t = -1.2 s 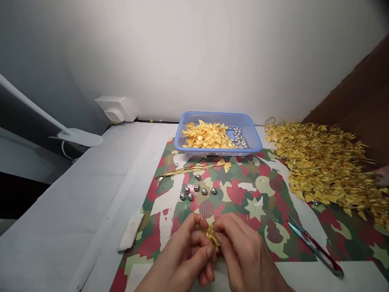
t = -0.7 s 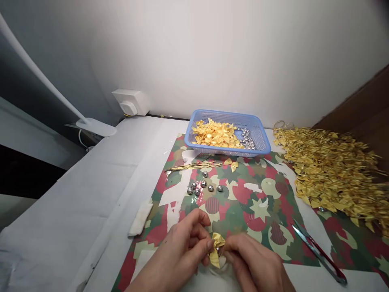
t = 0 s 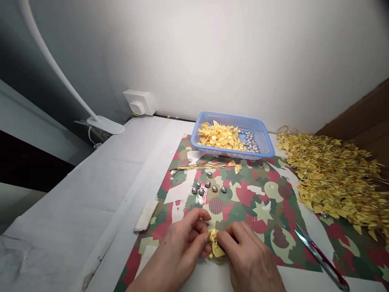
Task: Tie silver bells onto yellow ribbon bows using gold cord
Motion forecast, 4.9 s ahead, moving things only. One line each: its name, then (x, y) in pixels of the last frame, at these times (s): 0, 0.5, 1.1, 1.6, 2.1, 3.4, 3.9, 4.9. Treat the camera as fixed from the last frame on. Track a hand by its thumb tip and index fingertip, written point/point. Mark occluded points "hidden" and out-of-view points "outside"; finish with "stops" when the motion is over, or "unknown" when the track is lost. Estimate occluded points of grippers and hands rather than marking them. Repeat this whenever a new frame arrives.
yellow ribbon bow with bell and gold cord: (216, 244) (215, 244) (212, 258) (211, 258) (214, 244) (221, 243) (227, 247) (229, 247)
left hand: (206, 230)/(213, 227) (212, 236)/(213, 223) (205, 235)/(208, 217) (209, 232)/(208, 223) (213, 240)/(215, 235) (226, 251)/(223, 255) (233, 243)/(223, 244) (231, 248)/(229, 265)
right hand: (229, 239)/(222, 249) (223, 242)/(215, 245) (228, 246)/(219, 257) (224, 247)/(217, 259) (221, 245)/(209, 239) (232, 238)/(229, 251) (240, 236)/(235, 249) (255, 227)/(248, 240)

